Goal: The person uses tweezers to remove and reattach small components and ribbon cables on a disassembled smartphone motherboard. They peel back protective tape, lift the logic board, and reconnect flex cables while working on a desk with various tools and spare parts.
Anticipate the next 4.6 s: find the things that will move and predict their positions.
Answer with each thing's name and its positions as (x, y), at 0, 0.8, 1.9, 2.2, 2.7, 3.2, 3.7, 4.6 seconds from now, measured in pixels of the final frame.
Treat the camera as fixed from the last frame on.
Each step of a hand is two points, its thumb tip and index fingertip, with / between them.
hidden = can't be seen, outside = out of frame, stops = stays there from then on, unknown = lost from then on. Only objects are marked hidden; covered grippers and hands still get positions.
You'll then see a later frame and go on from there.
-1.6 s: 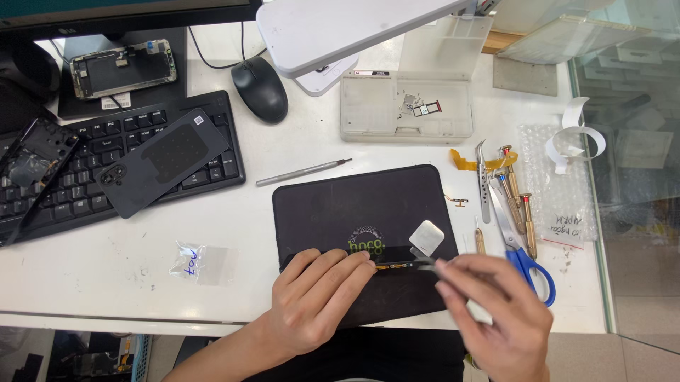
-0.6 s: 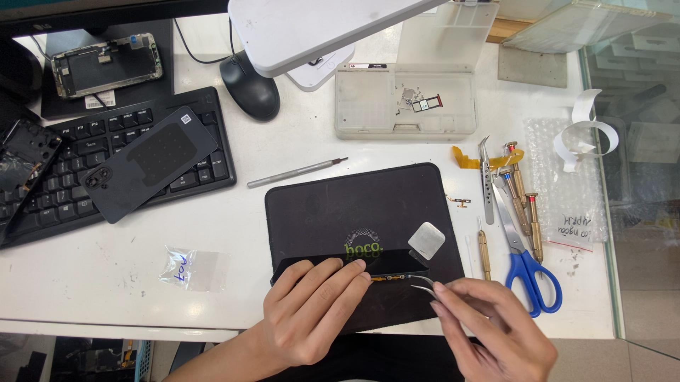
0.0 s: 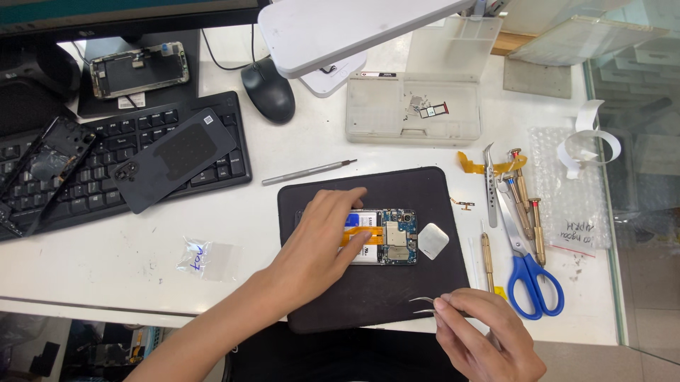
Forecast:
curved metal tweezers: (456, 315) (467, 338) (454, 365) (460, 359) (455, 359) (456, 357) (467, 339) (492, 306)
left hand: (371, 233)/(366, 192) (374, 348)/(360, 338) (401, 368)/(401, 361) (363, 371)/(364, 367) (401, 365)/(403, 348) (404, 358)/(403, 351) (362, 303)/(366, 335) (369, 280)/(356, 210)
right hand: (437, 313)/(438, 299) (453, 331)/(457, 329) (429, 365)/(435, 364) (435, 360)/(443, 360) (431, 362)/(438, 358) (430, 362)/(438, 358) (445, 336)/(451, 337) (480, 292)/(492, 286)

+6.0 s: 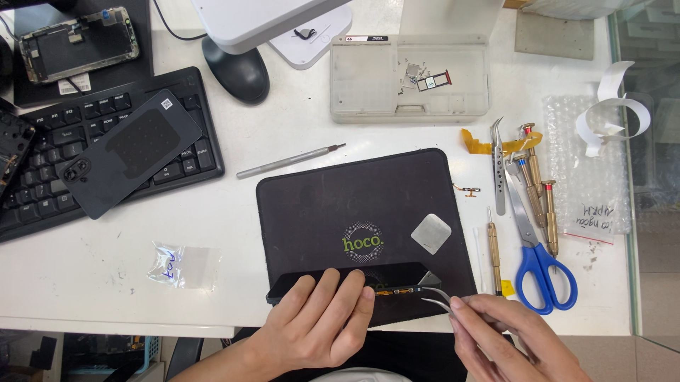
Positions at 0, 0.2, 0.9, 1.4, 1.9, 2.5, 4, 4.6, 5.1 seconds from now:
curved metal tweezers: (465, 317) (461, 319) (444, 324) (456, 324) (459, 327) (447, 333) (467, 317) (473, 272) (438, 268)
left hand: (365, 294)/(363, 293) (367, 295)/(363, 295) (366, 296)/(363, 291) (365, 298)/(363, 291) (365, 298)/(363, 291) (366, 301)/(361, 295) (392, 321)/(394, 302) (390, 317)/(397, 313) (396, 313)/(396, 307)
right hand: (456, 333)/(452, 306) (450, 333)/(445, 307) (444, 323)/(439, 303) (453, 325)/(448, 303) (452, 332)/(447, 304) (444, 324)/(439, 304) (454, 309)/(459, 285) (455, 262)/(468, 240) (436, 315)/(432, 300)

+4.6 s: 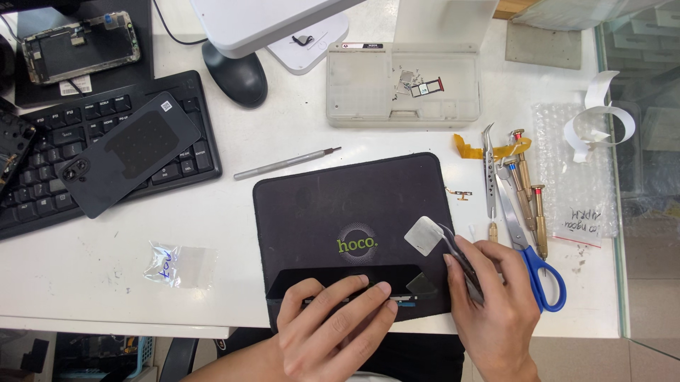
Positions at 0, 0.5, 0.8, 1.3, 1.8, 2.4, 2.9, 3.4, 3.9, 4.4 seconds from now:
curved metal tweezers: (466, 265) (426, 259) stops
right hand: (449, 260)/(462, 238) (430, 310)/(427, 295) (424, 322)/(418, 299) (425, 315)/(417, 303) (426, 321)/(415, 298) (418, 314)/(404, 291) (404, 306)/(399, 283) (395, 302)/(394, 282) (433, 291)/(432, 278) (428, 324)/(415, 295)

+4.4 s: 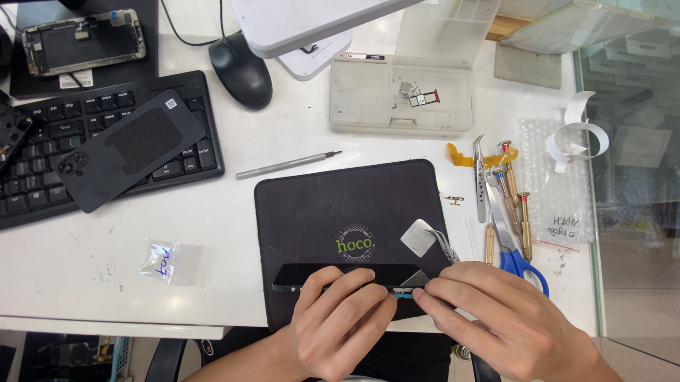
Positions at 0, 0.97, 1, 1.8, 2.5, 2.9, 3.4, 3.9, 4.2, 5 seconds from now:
left hand: (389, 306)/(390, 296) (400, 313)/(401, 308) (402, 314)/(402, 309) (400, 309)/(403, 306) (404, 312)/(404, 307) (391, 302)/(390, 294) (387, 301)/(388, 292) (386, 305)/(384, 294) (388, 304)/(385, 295) (389, 304)/(388, 297)
right hand: (433, 319)/(421, 291) (418, 315)/(410, 286) (416, 314)/(411, 285) (411, 307)/(406, 283) (411, 310)/(406, 286) (410, 315)/(410, 289) (404, 290)/(409, 277) (414, 300)/(425, 286) (411, 304)/(419, 288) (412, 321)/(419, 298)

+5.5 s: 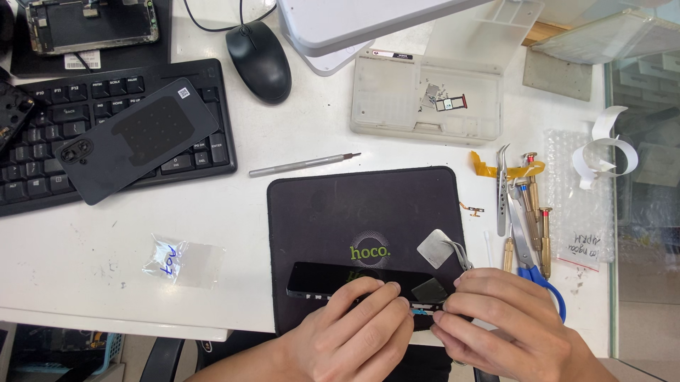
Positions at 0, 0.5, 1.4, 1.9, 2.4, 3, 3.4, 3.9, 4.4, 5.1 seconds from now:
disassembled smartphone: (368, 285) (367, 286) (373, 279) (373, 279) (373, 272) (375, 274) (375, 280) (377, 283) (378, 285) (362, 274)
left hand: (410, 321)/(408, 315) (406, 321)/(405, 313) (412, 305)/(413, 291) (412, 309)/(416, 293) (415, 301)/(415, 284) (408, 304)/(412, 283) (400, 298)/(398, 280) (403, 302)/(397, 289) (407, 305)/(396, 290) (381, 252)/(369, 227)
right hand: (428, 321)/(439, 312) (431, 316)/(433, 302) (439, 294)/(438, 274) (439, 292)/(437, 275) (431, 289)/(439, 283) (431, 293)/(440, 285) (433, 298)/(441, 290) (435, 309)/(440, 304) (437, 310)/(446, 295) (435, 259)/(417, 231)

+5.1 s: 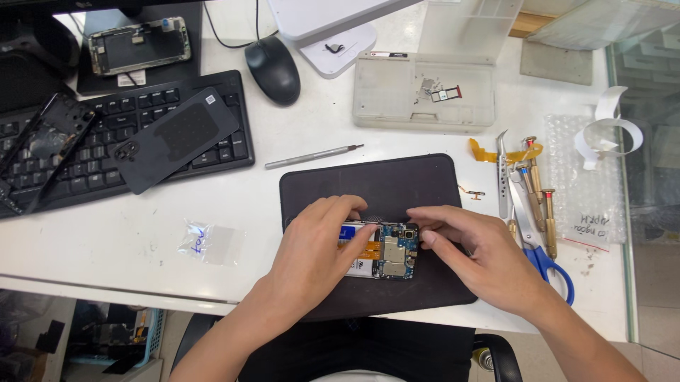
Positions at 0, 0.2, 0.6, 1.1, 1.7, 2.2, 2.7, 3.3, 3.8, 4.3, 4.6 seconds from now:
disassembled smartphone: (356, 249) (353, 248) (348, 249) (337, 252) (337, 252) (337, 252) (337, 252) (362, 256) (379, 262) (381, 257) (377, 252)
left hand: (373, 228)/(362, 207) (378, 261)/(366, 205) (361, 289)/(352, 205) (357, 291)/(344, 209) (359, 290)/(343, 205) (360, 291)/(346, 205) (358, 288)/(344, 207) (390, 298)/(345, 238) (332, 318)/(331, 261) (337, 290)/(335, 215) (332, 287)/(331, 214)
right hand: (426, 237)/(410, 213) (421, 235)/(409, 213) (399, 253)/(400, 240) (385, 250)/(385, 240) (384, 248)/(385, 240) (387, 261)/(384, 248) (400, 251)/(396, 230) (387, 260)/(401, 222) (378, 276)/(375, 248) (373, 275)/(370, 255) (354, 279)/(352, 260)

